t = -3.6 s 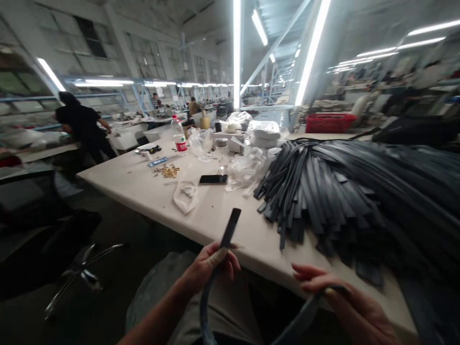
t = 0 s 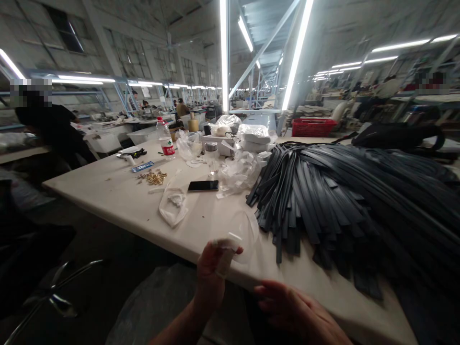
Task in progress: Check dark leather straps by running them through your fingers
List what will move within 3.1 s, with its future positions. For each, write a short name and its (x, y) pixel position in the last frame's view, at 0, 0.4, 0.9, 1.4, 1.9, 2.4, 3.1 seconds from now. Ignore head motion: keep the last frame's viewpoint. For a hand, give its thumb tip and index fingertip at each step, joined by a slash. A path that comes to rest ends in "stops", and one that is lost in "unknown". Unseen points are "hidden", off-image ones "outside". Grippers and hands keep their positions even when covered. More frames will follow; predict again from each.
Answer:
clear plastic sleeve: (236, 235) (231, 251) (246, 248) (239, 235) (246, 244) (248, 237) (250, 234)
left hand: (230, 251)/(229, 244) (206, 258)/(202, 248) (218, 201)/(217, 198) (251, 277)/(259, 294) (266, 304)/(274, 317) (259, 293)/(262, 309) (266, 281)/(270, 289)
right hand: (292, 287)/(269, 286) (268, 227)/(261, 225) (265, 274)/(261, 269) (253, 253)/(242, 256) (258, 254)/(246, 256) (290, 218)/(289, 203) (327, 219)/(328, 213)

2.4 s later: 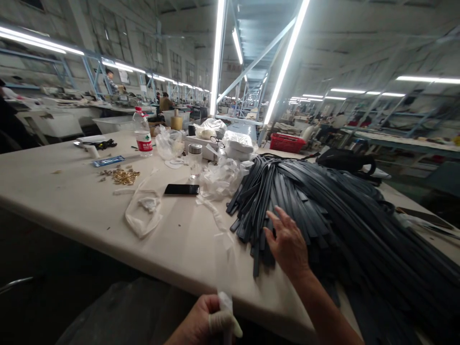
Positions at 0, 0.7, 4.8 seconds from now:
left hand: (237, 317)/(238, 333) (243, 300)/(246, 307) unknown
right hand: (268, 229)/(268, 215) (298, 231)/(299, 225) unknown

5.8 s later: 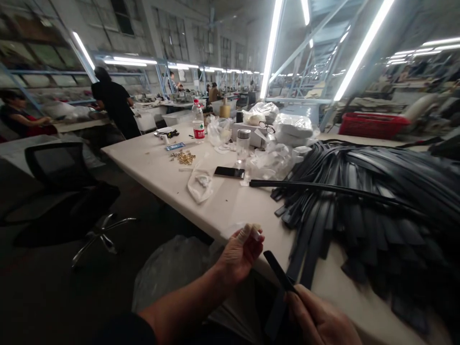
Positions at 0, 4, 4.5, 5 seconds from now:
clear plastic sleeve: (241, 230) (263, 286) (244, 288) (202, 300)
dark leather strap: (283, 276) (273, 292) (252, 294) (210, 287)
left hand: (249, 223)/(254, 227) (252, 272)/(260, 278) (189, 228)/(199, 224) (232, 245)/(246, 252)
right hand: (286, 294)/(291, 315) (300, 314)/(283, 306) unknown

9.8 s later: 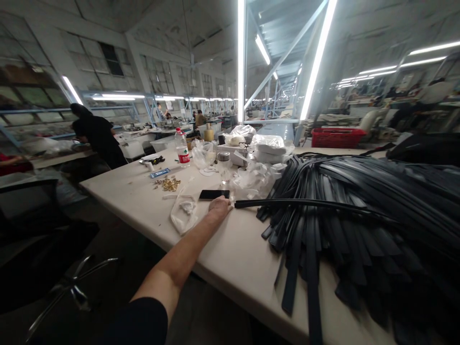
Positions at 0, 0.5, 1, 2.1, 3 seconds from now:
clear plastic sleeve: (236, 204) (218, 210) (228, 272) (236, 272) (244, 285)
dark leather strap: hidden hidden hidden (239, 309) outside
left hand: (233, 208)/(230, 208) (198, 217)/(199, 220) (213, 327)/(209, 339) (234, 344)/(235, 311) (252, 303)/(255, 313)

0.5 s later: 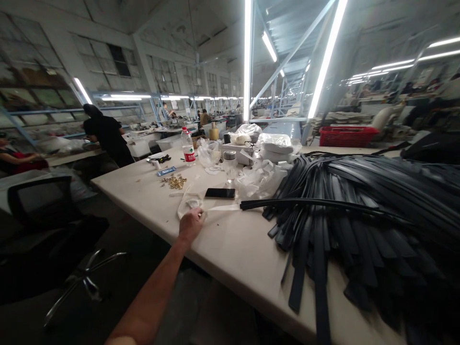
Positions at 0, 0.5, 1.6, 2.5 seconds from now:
clear plastic sleeve: (224, 208) (235, 268) (243, 268) (251, 281)
dark leather strap: hidden hidden (246, 304) outside
left hand: (205, 214)/(206, 217) (221, 320)/(217, 331) (242, 338)/(242, 306) (261, 298)/(263, 308)

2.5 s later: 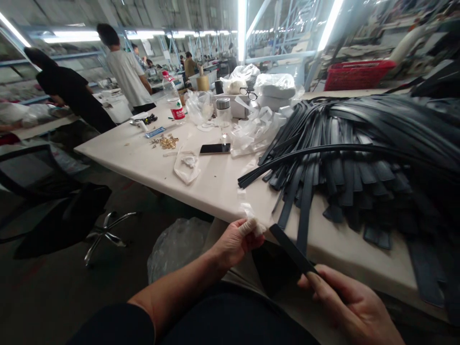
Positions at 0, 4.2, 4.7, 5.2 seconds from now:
clear plastic sleeve: (248, 211) (255, 256) (241, 269) (231, 258)
dark leather strap: (296, 255) (264, 263) (248, 275) (236, 246)
left hand: (256, 220)/(257, 229) (247, 247)/(255, 251) (190, 222)/(198, 216) (245, 244)/(257, 257)
right hand: (305, 271)/(299, 284) (285, 283)/(266, 282) unknown

